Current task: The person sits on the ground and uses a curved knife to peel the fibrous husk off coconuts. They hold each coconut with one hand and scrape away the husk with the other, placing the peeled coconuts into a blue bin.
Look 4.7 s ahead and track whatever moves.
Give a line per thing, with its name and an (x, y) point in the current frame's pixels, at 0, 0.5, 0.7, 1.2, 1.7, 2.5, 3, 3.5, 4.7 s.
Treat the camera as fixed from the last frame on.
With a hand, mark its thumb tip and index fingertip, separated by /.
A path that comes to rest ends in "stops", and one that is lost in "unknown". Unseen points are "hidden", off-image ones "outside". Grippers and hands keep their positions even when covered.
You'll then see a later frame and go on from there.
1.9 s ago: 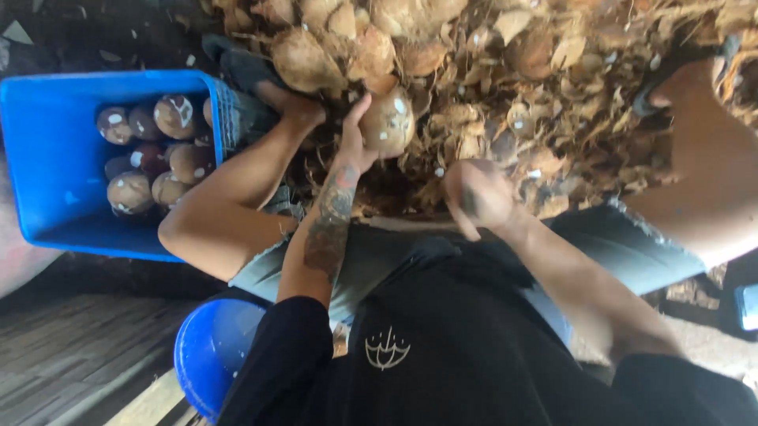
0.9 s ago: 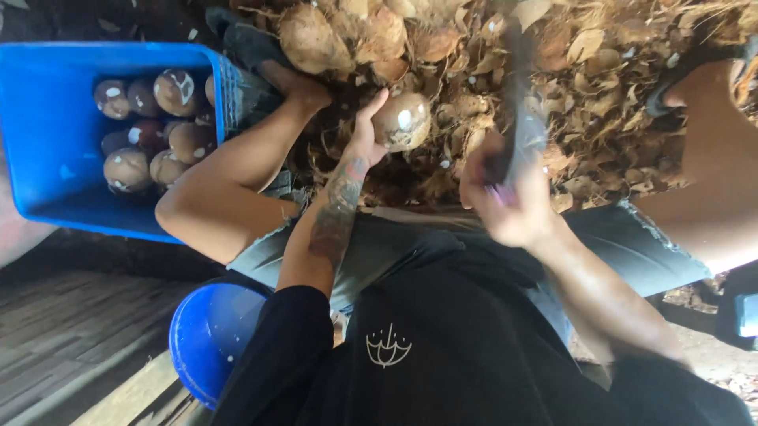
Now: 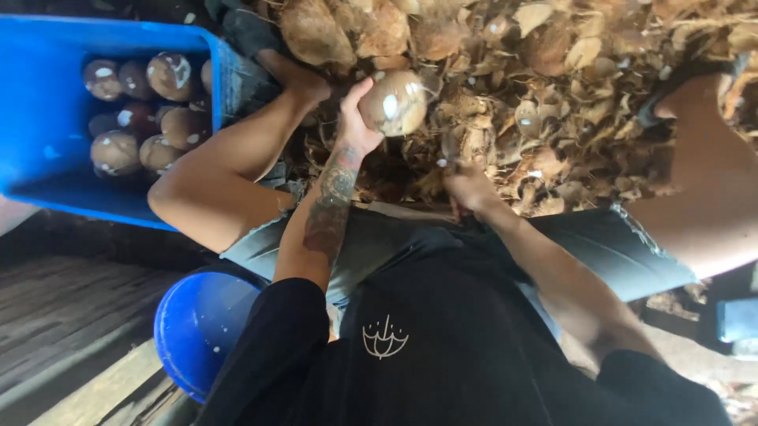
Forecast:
curved knife: (450, 166) (541, 204) (450, 145) (429, 140) (540, 146) (528, 166) (438, 139) (483, 114) (503, 112)
smooth peeled coconut: (394, 103) (392, 105) (396, 106) (397, 109) (382, 94) (387, 107) (395, 109) (395, 114) (387, 123)
left hand: (369, 79)/(390, 77) (369, 78)/(390, 88) (366, 70)/(393, 70) (385, 78)/(398, 91) (359, 79)/(376, 69) (367, 76)/(383, 80) (384, 75)/(395, 82) (377, 81)/(390, 87) (387, 93)/(396, 99)
right hand: (450, 181)/(450, 187) (477, 212)/(494, 200) (454, 190)/(458, 205) (448, 185)/(448, 178) (456, 226)/(452, 235) (454, 181)/(456, 184) (442, 181)/(443, 159) (469, 160)/(468, 159) (487, 147)/(507, 137)

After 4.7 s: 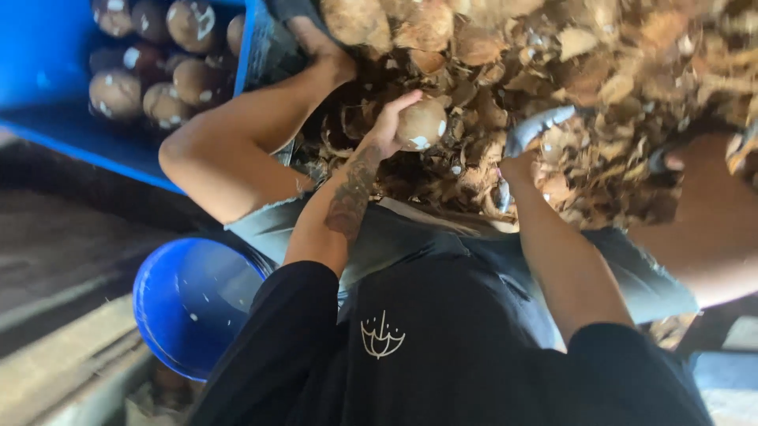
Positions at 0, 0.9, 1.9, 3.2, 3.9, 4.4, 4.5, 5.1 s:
curved knife: (523, 134) (512, 146) (512, 146) (529, 133) (576, 117) (558, 105) (555, 93) (485, 127)
smooth peeled coconut: (420, 123) hidden (205, 51) stops
hairy brown coconut: hidden hidden hidden outside outside (426, 61) (423, 64) (434, 89)
tuft of husk fibre: hidden hidden hidden hidden hidden (465, 89) (478, 67) (482, 90)
left hand: (422, 92)/(427, 99) (155, 93)/(146, 99) outside outside outside (383, 19)/(425, 17) (372, 34)/(426, 34) (409, 54)/(416, 63)

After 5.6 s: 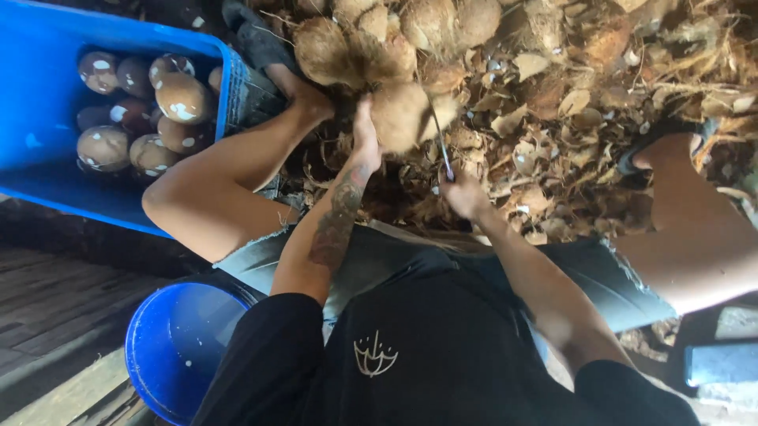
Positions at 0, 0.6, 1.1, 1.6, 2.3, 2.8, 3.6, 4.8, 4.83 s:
curved knife: (442, 144) (448, 141) (486, 140) (484, 199) (484, 199) (484, 199) (484, 199) (500, 130) (499, 131)
hairy brown coconut: (399, 116) (405, 122) (408, 108) (431, 123) (436, 139) (449, 158) (419, 115) (396, 96) (395, 99)
tuft of husk fibre: (444, 112) (450, 119) (464, 104) (478, 118) (490, 106) (608, 68) outside hidden hidden
left hand: (367, 95)/(378, 102) (379, 93)/(374, 107) (372, 88)/(393, 84) (382, 95)/(404, 94) (403, 123)/(415, 103) (410, 169)/(431, 141) (398, 127)/(409, 102) (366, 60)/(400, 59) (366, 64)/(399, 64)
right hand: (442, 189)/(445, 195) (441, 192)/(440, 199) (473, 177)/(490, 167) (484, 100)/(487, 102) (558, 30)/(517, 88) (658, 13)/(621, 38) outside/(755, 97) (463, 209)/(493, 187) (465, 209)/(498, 181)

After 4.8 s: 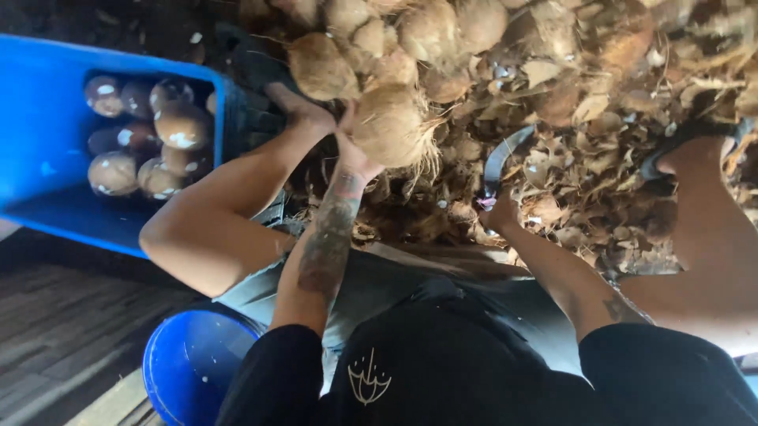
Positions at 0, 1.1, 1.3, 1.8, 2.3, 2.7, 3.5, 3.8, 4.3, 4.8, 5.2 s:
curved knife: (496, 163) hidden outside outside outside outside (516, 376) outside (442, 369) outside outside
hairy brown coconut: (388, 124) (398, 140) (397, 143) (403, 150) (401, 150) (399, 143) (396, 138) (402, 146) (399, 144) (393, 142) (398, 137)
left hand: (356, 91)/(392, 86) (375, 118)/(391, 112) (371, 119)/(391, 113) (391, 132)/(395, 122) (390, 132)/(398, 125) (385, 122)/(397, 117) (361, 117)/(386, 106) (383, 122)/(394, 117) (380, 121)/(392, 112) (375, 118)/(381, 111) (362, 113)/(389, 107)
right hand: (473, 214)/(508, 184) (448, 251)/(446, 256) (449, 264)/(449, 278) (455, 251)/(456, 268) (453, 253)/(455, 270) (442, 245)/(451, 252) (473, 233)/(475, 254) (446, 242)/(452, 253) (428, 220)/(430, 220) (471, 240)/(464, 236) (480, 231)/(480, 242)

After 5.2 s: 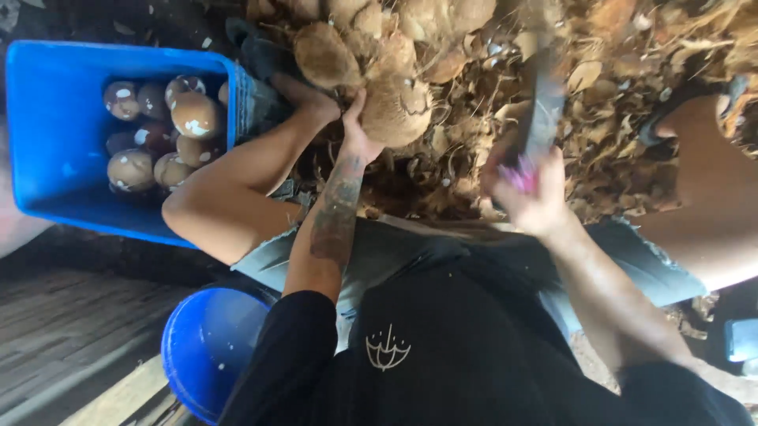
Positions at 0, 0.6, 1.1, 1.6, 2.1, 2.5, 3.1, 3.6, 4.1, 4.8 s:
curved knife: (539, 124) (576, 162) (495, 141) (466, 145) (453, 159) (480, 153) (480, 128) (445, 150) (449, 171) (443, 163)
hairy brown coconut: (396, 110) (394, 117) (391, 113) (394, 120) (389, 111) (397, 115) (391, 108) (379, 115) (389, 114) (374, 111)
left hand: (361, 85)/(385, 83) (367, 89)/(389, 89) (356, 82)/(383, 81) (363, 84)/(383, 81) (350, 93)/(371, 82) (390, 97)/(381, 79) (365, 84)/(384, 84) (350, 82)/(372, 78) (354, 88)/(377, 84) (359, 86)/(379, 89)
right hand: (478, 176)/(479, 188) (476, 199)/(471, 202) (468, 192)/(471, 207) (466, 196)/(472, 206) (458, 211)/(464, 227) (458, 244)/(461, 252) (464, 193)/(466, 210) (457, 199)/(466, 220) (445, 201)/(454, 218) (445, 207)/(453, 212)

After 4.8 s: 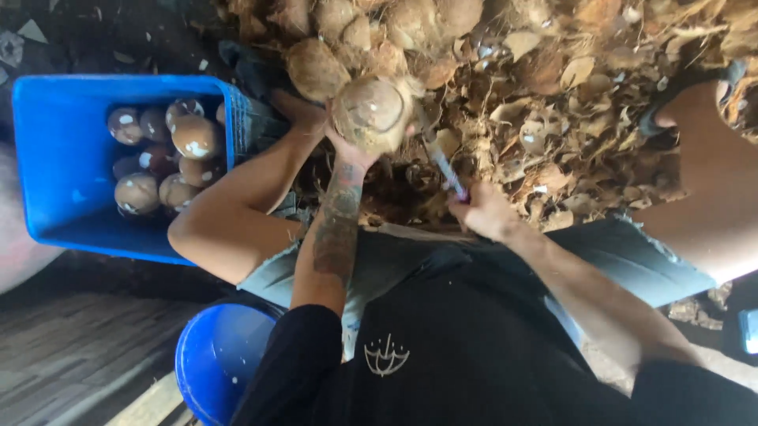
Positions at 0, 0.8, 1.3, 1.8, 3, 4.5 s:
curved knife: (442, 163) (574, 129) (471, 119) (445, 143) (483, 128) (442, 157)
hairy brown coconut: (371, 114) (383, 116) (386, 102) (387, 110) (391, 111) (394, 121)
left hand: (354, 90)/(375, 92) (353, 93)/(371, 91) (334, 91)/(370, 74) (359, 98)/(375, 89) (347, 97)/(380, 83) (362, 98)/(383, 97)
right hand: (446, 207)/(454, 212) (474, 173)/(476, 179) (462, 183)/(468, 195) (447, 197)/(453, 213) (472, 179)/(478, 198) (448, 207)/(455, 215)

